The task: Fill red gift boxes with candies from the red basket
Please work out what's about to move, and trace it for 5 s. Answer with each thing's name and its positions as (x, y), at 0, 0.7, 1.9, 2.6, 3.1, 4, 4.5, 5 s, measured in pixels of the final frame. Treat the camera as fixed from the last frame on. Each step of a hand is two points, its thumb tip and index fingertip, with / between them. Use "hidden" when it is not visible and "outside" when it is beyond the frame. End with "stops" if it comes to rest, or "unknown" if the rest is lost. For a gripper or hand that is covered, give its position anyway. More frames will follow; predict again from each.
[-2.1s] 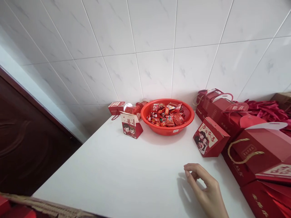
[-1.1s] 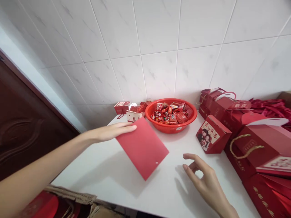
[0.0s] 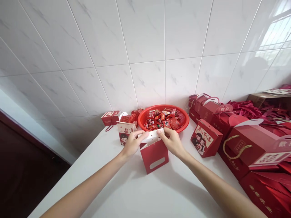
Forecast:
left hand: (151, 132)/(151, 138) (156, 124)/(159, 129) (164, 137)/(165, 130) (164, 138)/(164, 132) (163, 136)/(163, 133) (116, 92)/(122, 65) unknown
right hand: (157, 130)/(163, 138) (168, 119)/(169, 120) (164, 129)/(162, 126) (163, 129)/(161, 128) (165, 124)/(164, 125) unknown

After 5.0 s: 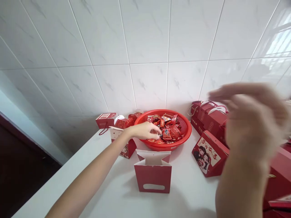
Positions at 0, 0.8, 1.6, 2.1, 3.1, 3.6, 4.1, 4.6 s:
left hand: (160, 136)/(163, 136) (158, 147)/(162, 144) (158, 146)/(164, 145) (159, 143)/(164, 142) (164, 124)/(164, 123) (166, 124)/(164, 125) (162, 123)/(161, 117) (166, 127)/(163, 120)

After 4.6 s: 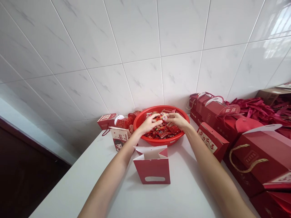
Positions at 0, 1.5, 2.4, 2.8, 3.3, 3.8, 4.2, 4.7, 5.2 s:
orange-red wrapped candy: (158, 119) (158, 129) hidden hidden hidden hidden hidden hidden hidden
left hand: (163, 124)/(161, 117) (160, 125)/(158, 125) (153, 134)/(156, 137) (152, 142)/(156, 142) (149, 142)/(154, 143) (153, 143)/(155, 144) (154, 139)/(160, 140) (161, 134)/(164, 131) (155, 141)/(160, 139)
right hand: (163, 120)/(165, 119) (165, 115)/(168, 115) (163, 118)/(165, 117) stops

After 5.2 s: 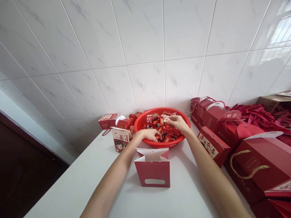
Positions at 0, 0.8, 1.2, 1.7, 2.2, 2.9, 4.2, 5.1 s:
white and gold wrapped candy: (166, 120) (166, 117) (166, 117) (166, 118) (166, 117) (162, 120) (165, 117) (171, 112)
left hand: (156, 143)/(160, 141) (156, 142)/(159, 140) (155, 142)/(159, 140) (156, 140)/(159, 139) (158, 131)/(163, 127) (157, 118)/(156, 112) (156, 143)/(159, 143) (161, 143)/(163, 142)
right hand: (164, 121)/(166, 121) (164, 118)/(166, 119) (164, 118)/(165, 119) (164, 119)/(166, 119) (165, 118)/(166, 119) (160, 121)/(162, 120) (163, 117)/(164, 118) (168, 113)/(169, 114)

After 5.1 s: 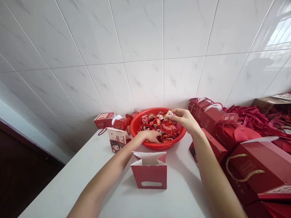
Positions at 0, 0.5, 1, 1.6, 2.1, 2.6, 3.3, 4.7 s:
red gift box with oval window: (150, 172) (150, 172) (150, 172) (150, 172) (150, 172) (150, 172) (158, 163) (156, 161)
white and gold wrapped candy: (169, 114) (171, 115) (170, 115) (170, 116) (170, 115) (168, 124) (155, 135) hidden
dark red candy with round white label: hidden (157, 127) (157, 132) (156, 128) (159, 124) (158, 135) (154, 146) hidden
left hand: (158, 144)/(160, 142) (160, 132)/(162, 119) (158, 136)/(160, 126) (158, 130)/(157, 125) (159, 126)/(159, 116) (148, 153)/(150, 138) (147, 154)/(147, 149) (145, 147)/(155, 141)
right hand: (167, 115)/(168, 116) (168, 116)/(169, 116) (168, 116)/(169, 117) (167, 116)/(169, 117) (168, 116)/(168, 116) (165, 128)/(164, 123) (154, 136)/(154, 136) (160, 135)/(160, 138)

